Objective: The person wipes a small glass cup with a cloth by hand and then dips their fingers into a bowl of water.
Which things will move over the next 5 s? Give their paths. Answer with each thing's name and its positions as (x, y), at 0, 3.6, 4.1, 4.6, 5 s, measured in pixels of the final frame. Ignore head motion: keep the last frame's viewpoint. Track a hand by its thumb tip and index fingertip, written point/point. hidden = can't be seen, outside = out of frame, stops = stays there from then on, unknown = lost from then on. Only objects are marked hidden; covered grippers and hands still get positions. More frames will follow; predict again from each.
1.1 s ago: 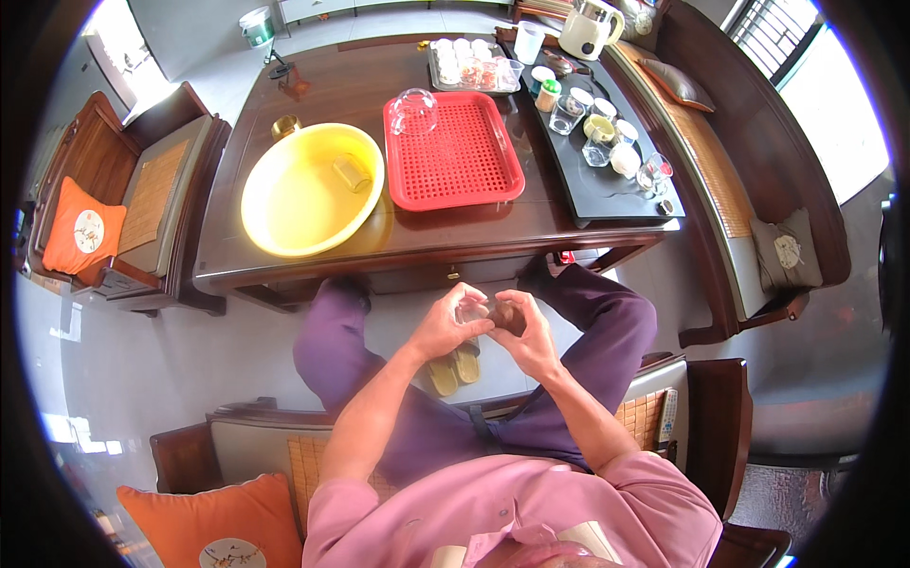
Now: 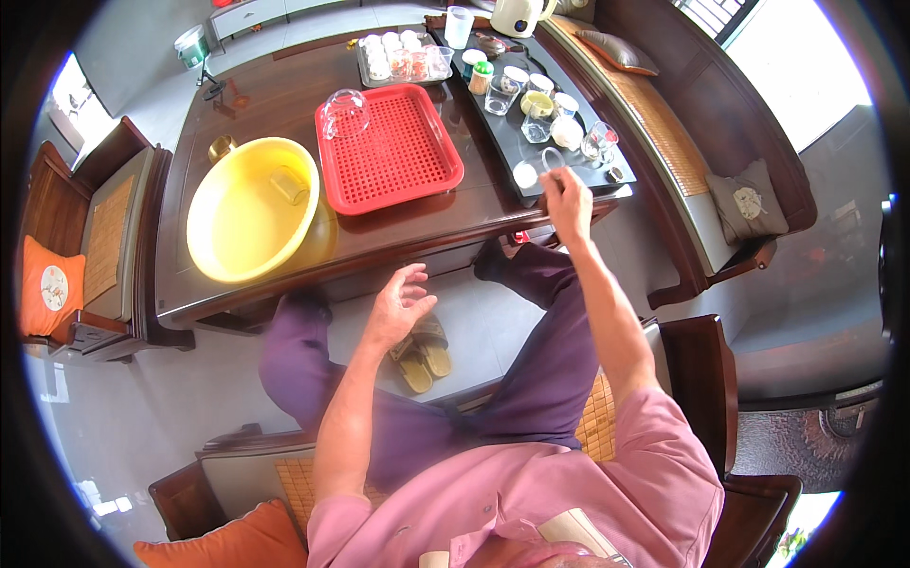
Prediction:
small clear glass cup: (545, 169) (559, 149) stops
small dark brown cloth: (559, 185) (474, 292) (481, 294) (472, 292) (466, 294)
small yellowish glass: (289, 186) (289, 186) (289, 186) (270, 191) (251, 205)
right hand: (544, 177)/(549, 180) (469, 294)/(470, 281) (473, 296)/(474, 283) (466, 295)/(468, 284) (464, 298)/(464, 286)

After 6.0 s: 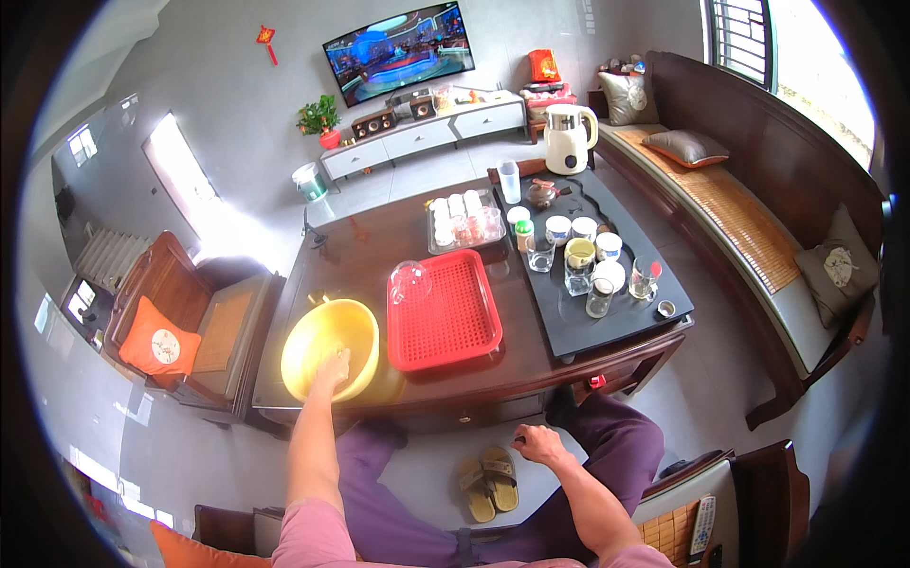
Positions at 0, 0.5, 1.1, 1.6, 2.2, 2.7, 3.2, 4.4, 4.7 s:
small dark brown cloth: (519, 440) (519, 438) (522, 440) (523, 440) (522, 441) (523, 441) (520, 442) (541, 449) (541, 449)

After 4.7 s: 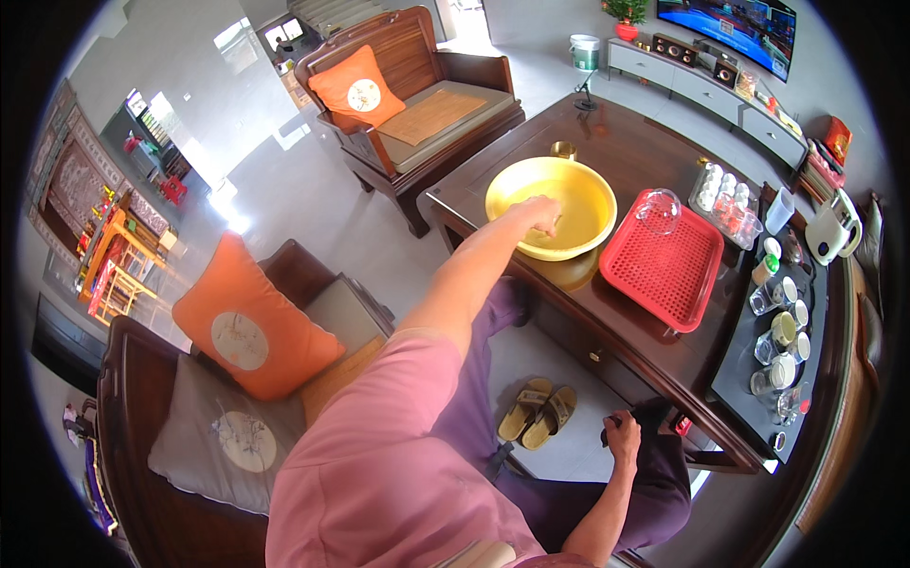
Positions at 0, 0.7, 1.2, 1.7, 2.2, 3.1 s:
small dark brown cloth: (607, 433) (607, 419) stops
small yellowish glass: (549, 222) (545, 212) (543, 215) (545, 218) (548, 185) (554, 173)
left hand: (549, 234)/(551, 222) (542, 225)/(541, 205) (541, 235)/(534, 213) (543, 236)/(538, 212) (546, 200)/(549, 174) (553, 179)/(540, 158)

